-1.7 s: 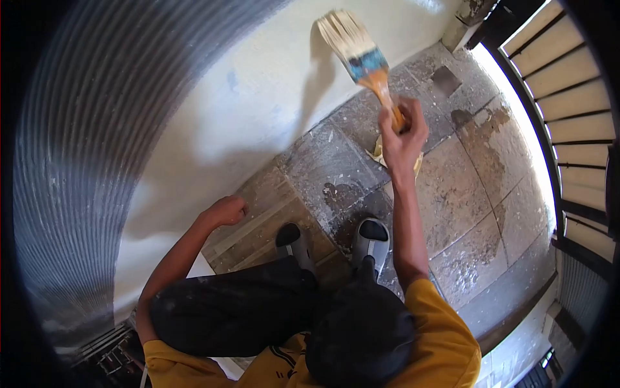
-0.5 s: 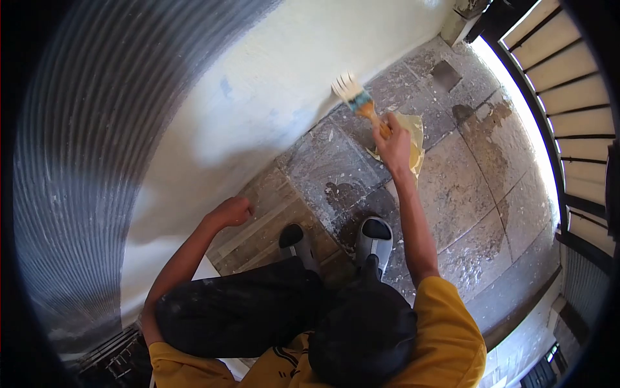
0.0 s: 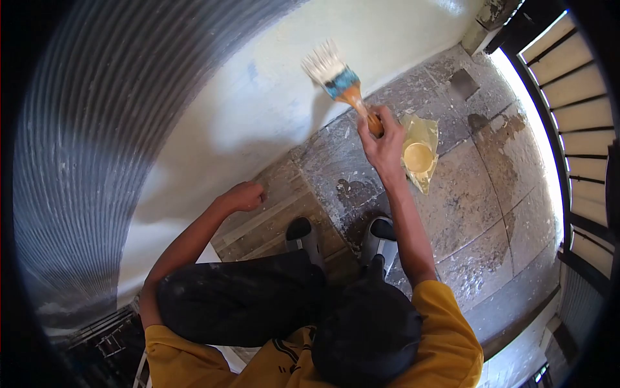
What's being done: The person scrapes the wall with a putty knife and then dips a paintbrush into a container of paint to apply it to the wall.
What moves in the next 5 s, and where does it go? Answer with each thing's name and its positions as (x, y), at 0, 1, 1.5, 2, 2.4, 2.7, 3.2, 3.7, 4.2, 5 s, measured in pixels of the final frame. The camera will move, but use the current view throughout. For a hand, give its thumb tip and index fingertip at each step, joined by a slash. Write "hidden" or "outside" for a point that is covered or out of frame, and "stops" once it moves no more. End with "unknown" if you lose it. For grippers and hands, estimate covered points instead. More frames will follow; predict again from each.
wide paintbrush with wooden handle: (342, 84) (318, 81) (318, 82) (323, 106) (307, 87) (328, 112) (312, 95) (354, 129) (348, 117) (361, 118)
left hand: (256, 202)/(262, 200) (252, 209)/(260, 208) (252, 209)/(258, 208) (252, 210)/(258, 208) (251, 212)/(258, 210) (250, 210)/(257, 208) (249, 206)/(254, 203) (245, 185)/(249, 184) (256, 194)/(256, 189) (260, 196)/(259, 196)
right hand: (363, 121)/(369, 112) (343, 128)/(352, 114) (342, 127)/(350, 117) (349, 152)/(358, 140) (333, 132)/(341, 117) (346, 141)/(352, 133) (339, 139)/(347, 129) (367, 160)/(373, 154) (361, 141)/(368, 133) (370, 138)/(379, 133)

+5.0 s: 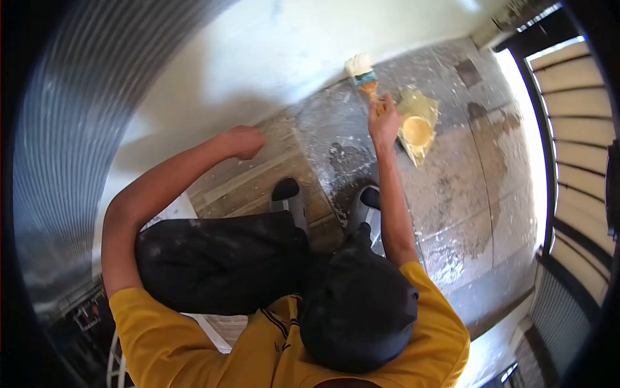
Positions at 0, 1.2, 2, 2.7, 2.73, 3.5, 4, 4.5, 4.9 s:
wide paintbrush with wooden handle: (366, 81) (410, 33) (423, 40) (487, 127) (490, 128) (457, 76) (445, 53) stops
left hand: (250, 149)/(249, 149) (258, 155)/(252, 154) (261, 164)/(258, 164) (425, 151)/(429, 156) (426, 145)/(429, 149) (331, 171)/(334, 173) (318, 175)/(331, 171) stops
right hand: (374, 102)/(382, 99) (422, 75)/(428, 75) (436, 75)/(440, 71) (491, 157)/(498, 150) (494, 159)/(501, 151) (463, 98)/(466, 94) (450, 71)/(452, 67) (453, 68)/(455, 61) (453, 67)/(454, 60)

